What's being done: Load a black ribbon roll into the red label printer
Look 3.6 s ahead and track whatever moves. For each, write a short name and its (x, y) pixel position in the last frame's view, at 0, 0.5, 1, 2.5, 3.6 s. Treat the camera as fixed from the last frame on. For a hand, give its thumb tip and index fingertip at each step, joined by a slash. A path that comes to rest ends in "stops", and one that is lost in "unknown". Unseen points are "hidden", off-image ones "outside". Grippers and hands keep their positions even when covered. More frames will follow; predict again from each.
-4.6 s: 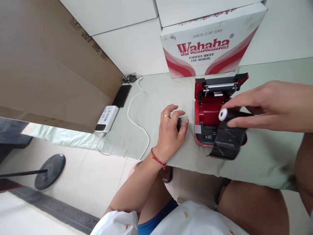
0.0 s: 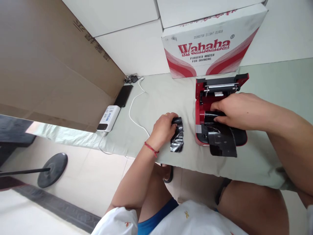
black ribbon roll with short tail: (177, 130) (172, 113) (190, 122) (214, 122) (219, 133)
black ribbon roll with long tail: (219, 127) (231, 135) (257, 152) stops
red label printer's black hinged lid: (221, 85) (221, 85) (221, 85) (221, 85) (216, 107)
left hand: (173, 124)/(179, 119) (168, 101)/(168, 103) (190, 121)/(184, 108) (216, 151)/(225, 150) (188, 127)/(207, 117)

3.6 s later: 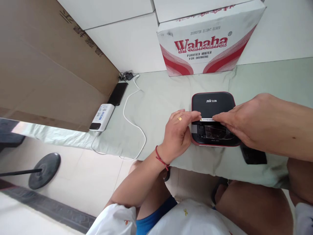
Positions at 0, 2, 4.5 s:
black ribbon roll with short tail: (215, 133) (213, 130) (175, 122)
black ribbon roll with long tail: (254, 155) (254, 155) (232, 130)
red label printer's black hinged lid: (213, 106) (217, 84) (217, 84)
left hand: (184, 127)/(203, 117) (195, 127)/(189, 111) (177, 118)/(176, 112)
right hand: (230, 125)/(222, 127) (218, 121)/(217, 124) (217, 121)/(214, 117)

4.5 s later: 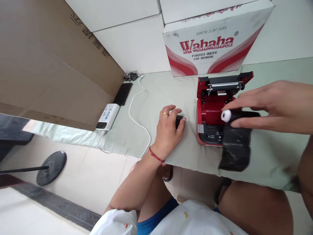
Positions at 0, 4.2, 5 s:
black ribbon roll with short tail: (179, 121) (171, 123) (177, 127)
black ribbon roll with long tail: (238, 131) (223, 133) (231, 118)
left hand: (182, 118)/(181, 112) (201, 125)/(194, 110) (173, 118)/(182, 113)
right hand: (223, 121)/(220, 117) (218, 113)/(216, 117) (238, 113)/(236, 106)

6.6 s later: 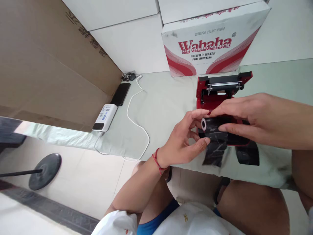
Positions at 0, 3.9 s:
black ribbon roll with short tail: (216, 133) (219, 127)
left hand: (211, 140)/(212, 114) (202, 127)/(195, 109)
right hand: (219, 124)/(205, 123) (223, 114)/(218, 116)

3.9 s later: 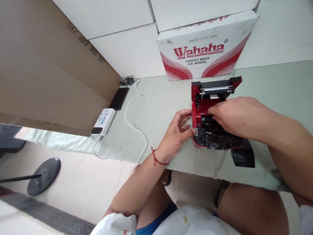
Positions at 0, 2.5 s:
black ribbon roll with short tail: (215, 129) (174, 127)
left hand: (197, 130)/(191, 112) (182, 123)/(182, 118)

